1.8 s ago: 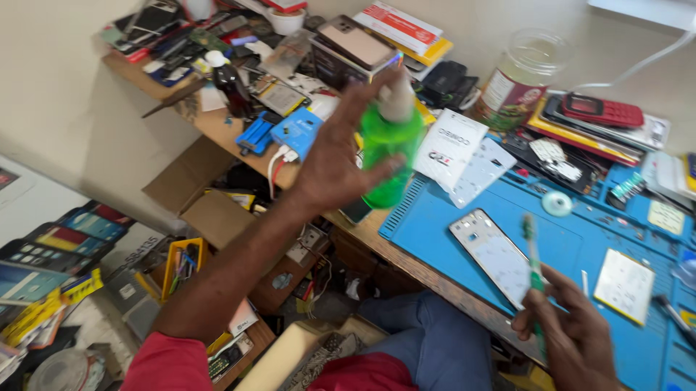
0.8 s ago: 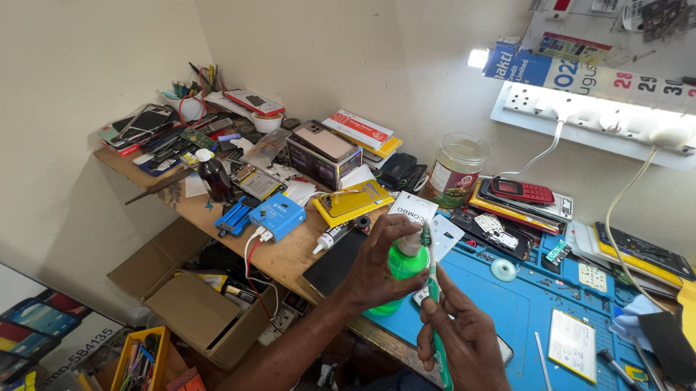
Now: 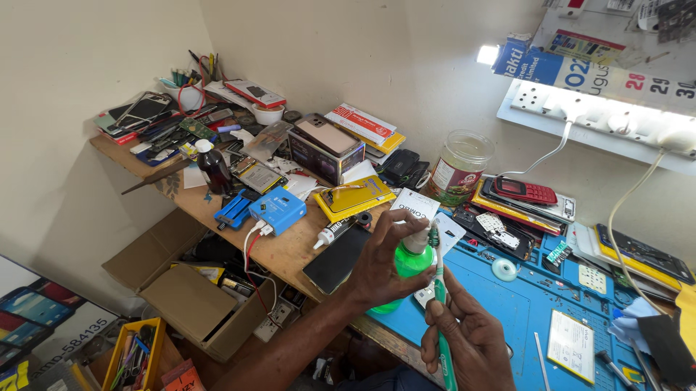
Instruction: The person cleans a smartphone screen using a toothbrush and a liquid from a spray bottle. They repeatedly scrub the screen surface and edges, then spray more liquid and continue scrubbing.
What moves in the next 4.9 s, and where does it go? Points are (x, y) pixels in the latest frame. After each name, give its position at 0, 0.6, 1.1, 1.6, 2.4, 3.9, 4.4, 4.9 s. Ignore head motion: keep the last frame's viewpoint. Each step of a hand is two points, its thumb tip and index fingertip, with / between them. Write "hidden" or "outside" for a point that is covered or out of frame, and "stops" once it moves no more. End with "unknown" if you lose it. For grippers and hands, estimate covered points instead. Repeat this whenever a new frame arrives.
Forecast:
green spray bottle: (409, 264) (351, 220) (274, 200) (292, 200) stops
green and white toothbrush: (440, 299) (492, 301) (537, 350) (501, 358) (523, 376) (471, 309) (475, 292) (467, 300)
smartphone body with white face and black rim: (457, 315) (457, 315) (457, 315) (455, 311) (449, 306) stops
left hand: (434, 274)/(424, 221) (379, 217)/(336, 165) (301, 197)/(255, 156) (430, 350)/(448, 320) (446, 345)/(465, 332) stops
right hand: (436, 303)/(442, 268) (485, 320)/(494, 290) (535, 374)/(540, 348) (467, 372)/(511, 321) outside/(517, 365) (475, 312)/(463, 284) (472, 299)/(462, 275) (473, 304)/(460, 281)

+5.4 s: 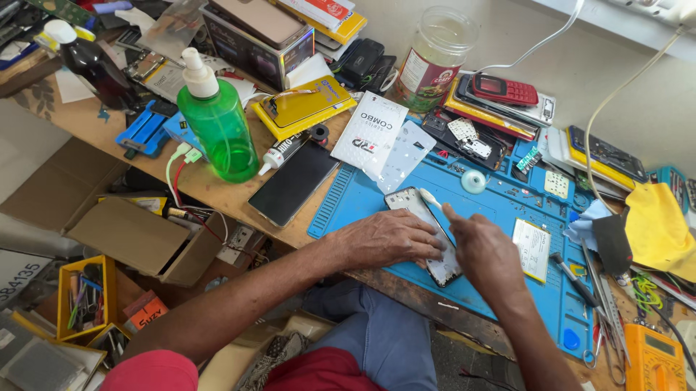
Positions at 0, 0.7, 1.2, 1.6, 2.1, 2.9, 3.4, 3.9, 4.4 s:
green and white toothbrush: (456, 224) (469, 234) (482, 241) (494, 265) (497, 284) (476, 321) (479, 319) (466, 331) (492, 303)
right hand: (455, 227)/(444, 202) (470, 250)/(461, 229) (481, 260)/(474, 233) (490, 281)/(481, 253) (506, 311)/(492, 280) (487, 338)/(476, 299) (493, 347)/(474, 304) (478, 356)/(462, 311) (494, 337)/(486, 296)

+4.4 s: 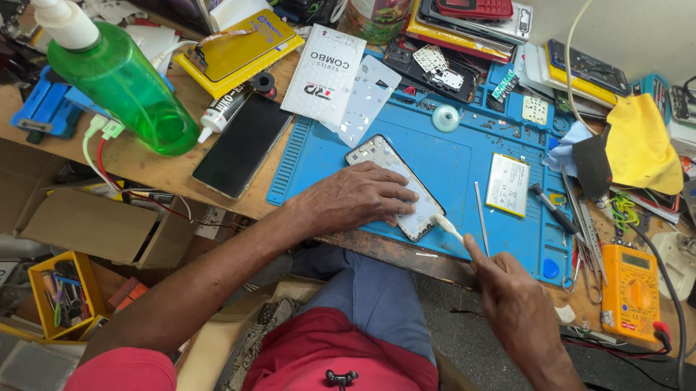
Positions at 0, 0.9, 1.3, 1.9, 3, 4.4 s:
green and white toothbrush: (472, 245) (458, 214) (425, 175) (420, 155) (420, 152) (530, 190)
smartphone body with white face and black rim: (396, 187) (397, 190) (392, 191) (397, 191) (397, 190) (412, 193)
thin metal pry tool: (481, 218) (481, 218) hidden hidden hidden (605, 274)
left hand: (393, 226)/(412, 208) (396, 228)/(415, 208) (396, 228)/(413, 212) (393, 227)/(408, 215) (393, 226)/(408, 216) (403, 225)/(428, 195)
right hand: (476, 279)/(465, 240) (467, 240)/(453, 206) (434, 186)/(416, 158) (420, 169)/(406, 153) (420, 168)/(401, 149) (546, 262)/(556, 225)

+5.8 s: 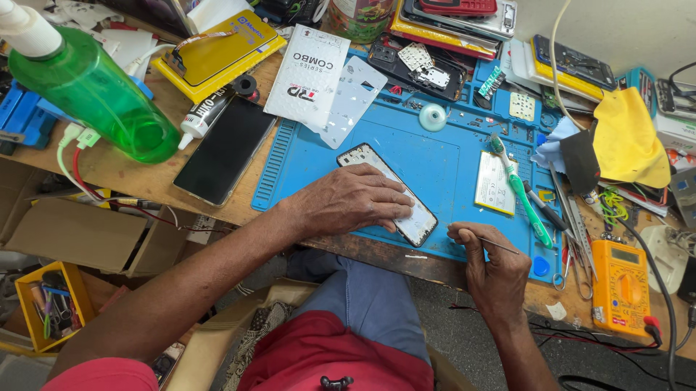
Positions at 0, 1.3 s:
thin metal pry tool: (489, 241) (473, 235)
right hand: (460, 229)/(457, 225) (449, 221)/(445, 212)

